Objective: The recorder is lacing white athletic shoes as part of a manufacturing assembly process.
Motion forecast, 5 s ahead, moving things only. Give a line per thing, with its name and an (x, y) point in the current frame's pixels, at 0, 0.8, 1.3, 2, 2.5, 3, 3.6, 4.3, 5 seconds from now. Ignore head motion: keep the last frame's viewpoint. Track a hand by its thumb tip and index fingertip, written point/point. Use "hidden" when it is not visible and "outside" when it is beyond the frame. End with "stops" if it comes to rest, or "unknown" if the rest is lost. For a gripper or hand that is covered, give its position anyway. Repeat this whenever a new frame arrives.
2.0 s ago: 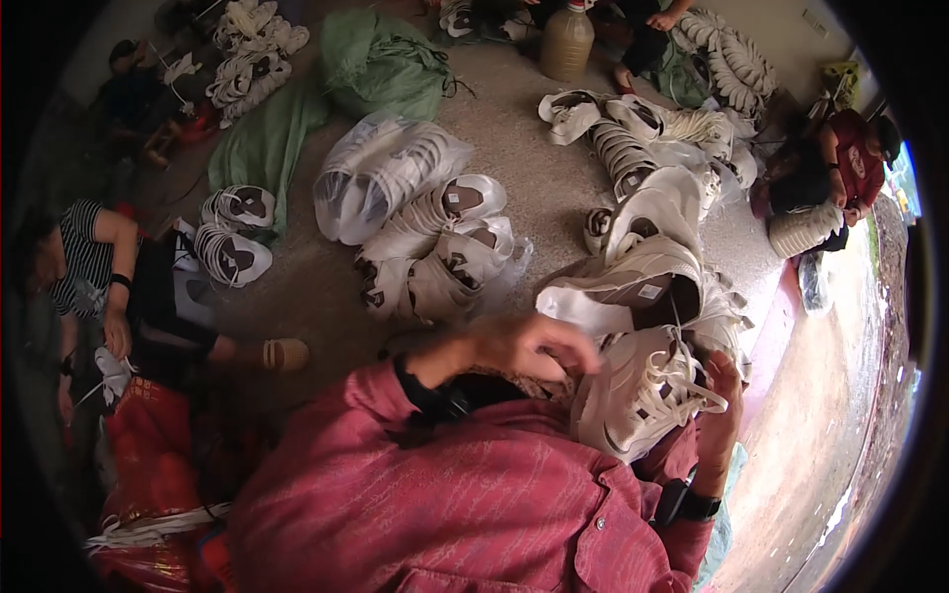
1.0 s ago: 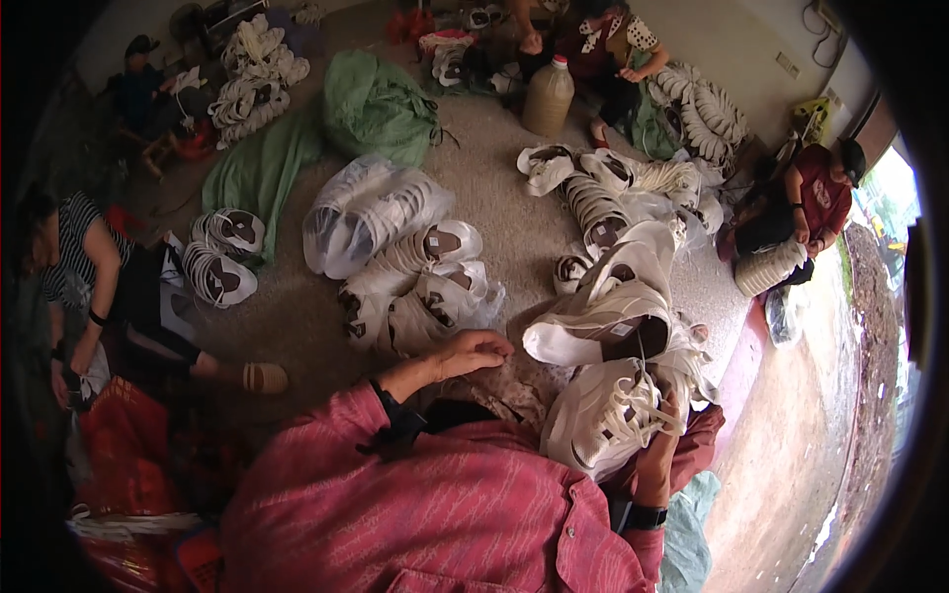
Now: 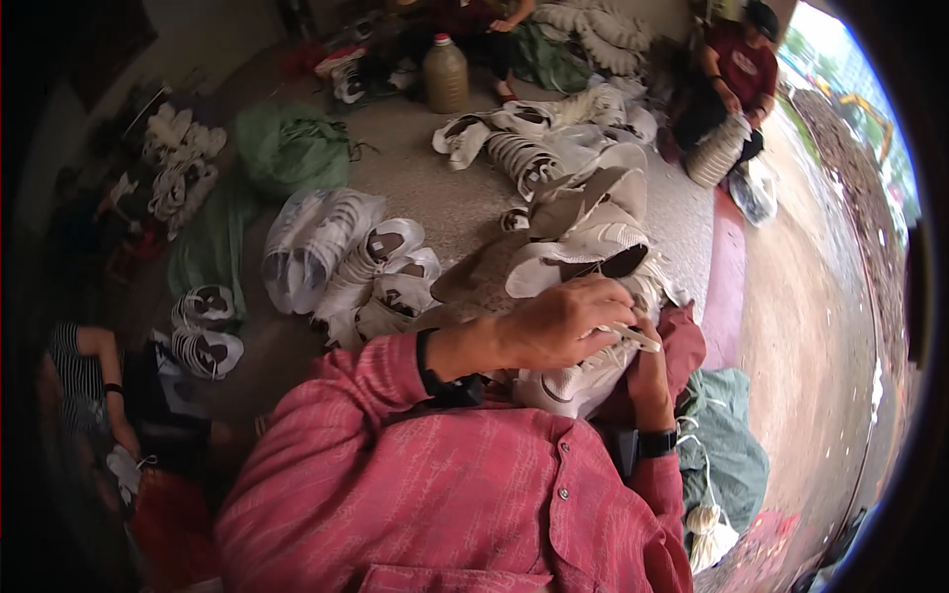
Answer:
white shoe upper with laces: (581, 363) (570, 338) (573, 346) (517, 220) (505, 222) (553, 185) (570, 208) (550, 240) (550, 240)
white shoe upper: hidden hidden hidden (565, 342) (561, 347) (583, 339) (571, 335) (583, 349) (577, 353)
left hand: (614, 339)/(632, 321) (559, 213)/(577, 219) (536, 409)/(586, 365) (443, 188)/(458, 168) (589, 233)/(600, 216) (605, 128)/(617, 121) (567, 235)/(591, 214) (610, 314)/(616, 284) (618, 303)/(608, 290)
right hand: (643, 317)/(623, 307) (619, 297)/(614, 291) (613, 286)/(598, 278) (599, 316)/(600, 289) (559, 307)/(581, 281) (611, 302)/(598, 267) (629, 287)/(610, 270) (635, 323)/(624, 287) (628, 332)/(628, 286)

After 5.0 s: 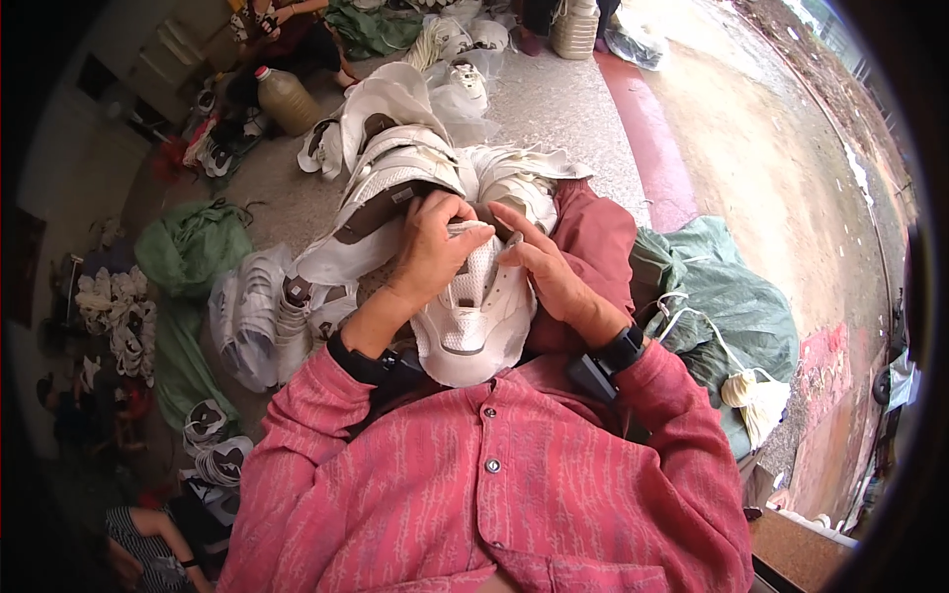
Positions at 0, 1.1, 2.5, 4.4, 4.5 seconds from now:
left hand: (487, 233)/(470, 226) (474, 284)/(438, 218) (489, 304)/(494, 280) (210, 322)/(225, 348) (213, 316)/(228, 340)
right hand: (511, 258)/(497, 208) (470, 251)/(471, 214) (726, 399)/(728, 396) (695, 207)/(689, 193) (695, 212)/(688, 197)

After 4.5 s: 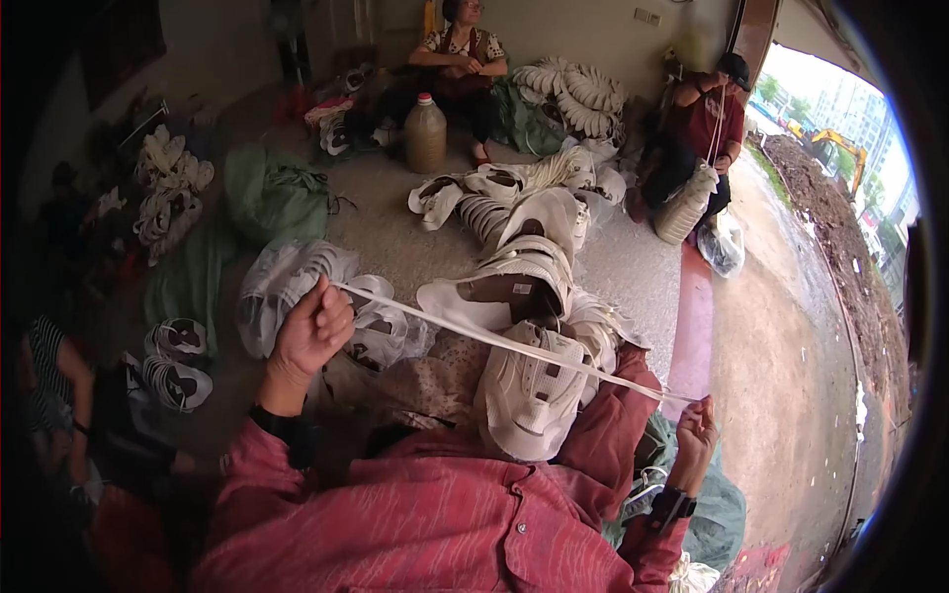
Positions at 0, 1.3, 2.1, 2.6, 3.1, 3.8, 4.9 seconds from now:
flat white shoelace: (507, 344) (526, 432) stops
left hand: (318, 276)/(321, 306) (524, 395)/(532, 388) (533, 399)/(535, 393) unknown
right hand: (708, 408)/(709, 394) (587, 420)/(583, 410) (556, 417)/(559, 407) (557, 417)/(560, 407) (557, 416)/(561, 407) (549, 410)/(551, 397) (544, 407)/(545, 397)

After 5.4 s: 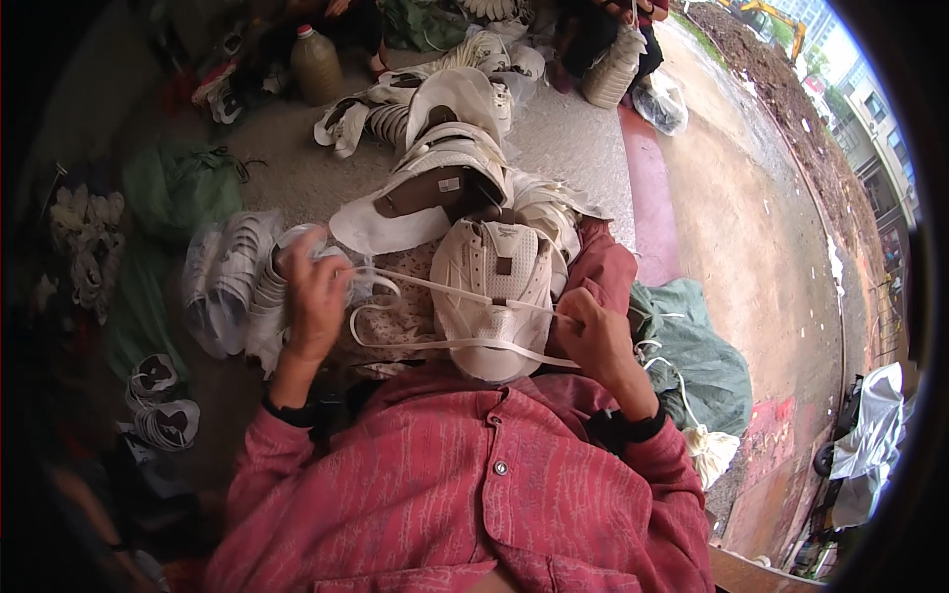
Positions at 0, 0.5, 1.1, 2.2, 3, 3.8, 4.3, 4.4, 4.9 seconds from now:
flat white shoelace: (489, 302) (506, 305) (506, 303) (495, 300) (513, 310) (517, 306) (508, 315) (511, 313) (517, 321)
left hand: (345, 268)/(341, 266) (362, 228)/(399, 213) (234, 277)/(243, 263) (245, 253)/(252, 237) (507, 305)/(515, 290) (517, 298)/(521, 295) (508, 300)/(513, 293) (511, 298)/(516, 292) (519, 308)/(528, 297)
right hand: (566, 325)/(568, 309) (652, 386)/(651, 379) (779, 404)/(781, 382) (709, 368)/(713, 354) (530, 318)/(528, 329) (532, 312)/(533, 282) (523, 321)/(523, 294) (524, 317)/(521, 292) (527, 319)/(540, 309)

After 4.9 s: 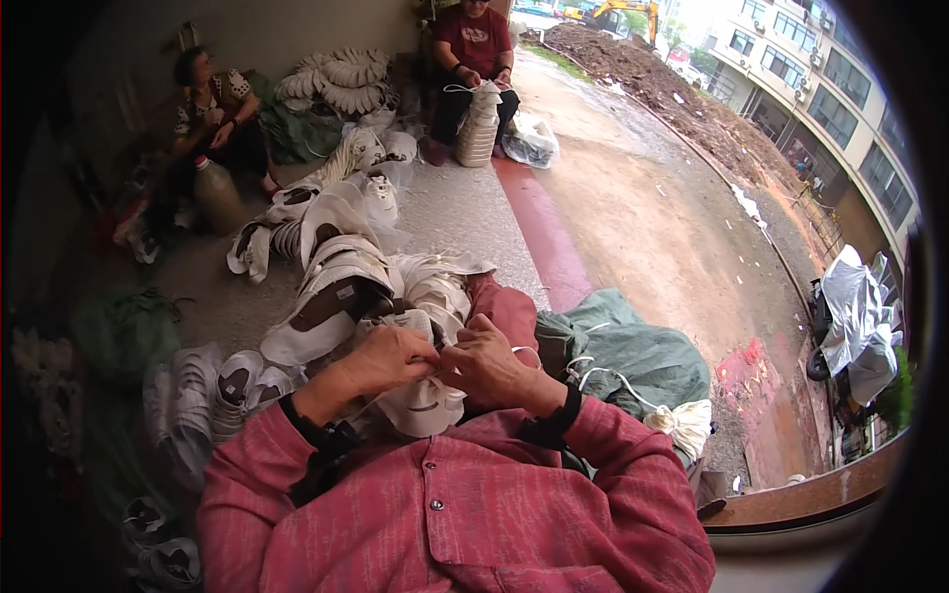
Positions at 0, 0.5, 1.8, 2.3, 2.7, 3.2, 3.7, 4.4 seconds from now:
flat white shoelace: (440, 384) (440, 383) (424, 372) (422, 373) (411, 388) (411, 384) (424, 383) (431, 380)
left hand: (432, 372)/(437, 360) (430, 365)/(432, 357) (388, 376)/(389, 379) (398, 376)/(389, 378) (392, 377)/(385, 368) (381, 396)/(375, 369) (386, 382)/(380, 371) (436, 358)/(431, 338)
right hand: (442, 378)/(450, 367) (445, 382)/(450, 368) (440, 351)/(430, 344) (432, 379)/(422, 372) (412, 370)/(409, 367) (401, 372)/(394, 368) (399, 371)/(397, 373) (396, 338)/(392, 320)

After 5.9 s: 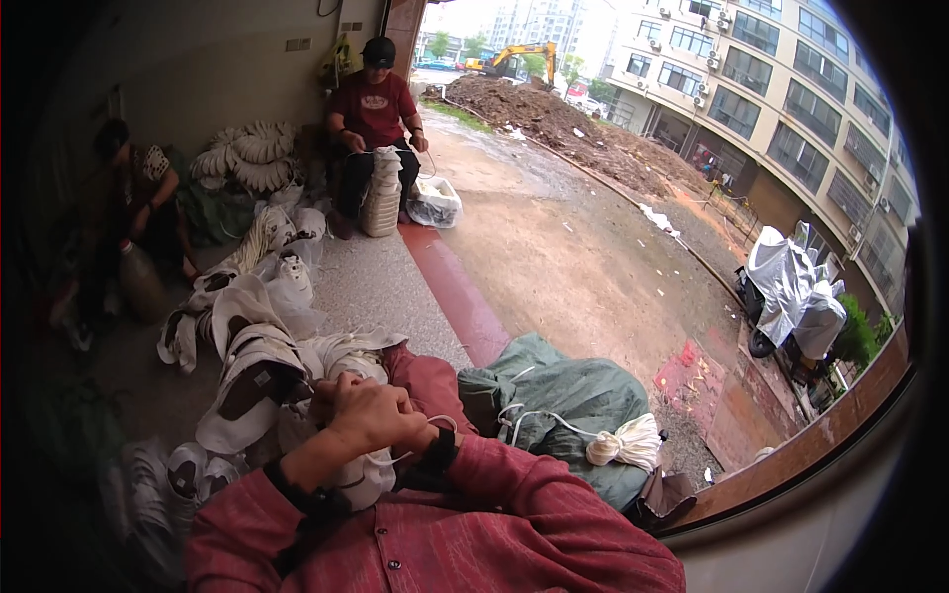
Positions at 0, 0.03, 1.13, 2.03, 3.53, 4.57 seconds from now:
white shoe upper: (356, 452) (357, 452) (345, 455) (345, 455) (328, 443) (326, 445)
flat white shoelace: (371, 460) (372, 459) (332, 450) (339, 446) (340, 451) hidden
left hand: (416, 417)/(398, 409) (419, 422)/(401, 412) (307, 425)/(308, 419) (317, 427)/(321, 420) (385, 508)/(385, 487) (366, 496)/(367, 481)
right hand: (339, 412)/(331, 403) (339, 412)/(331, 402) (309, 413)/(309, 407) (308, 417)/(312, 414) (332, 401)/(335, 409) unknown

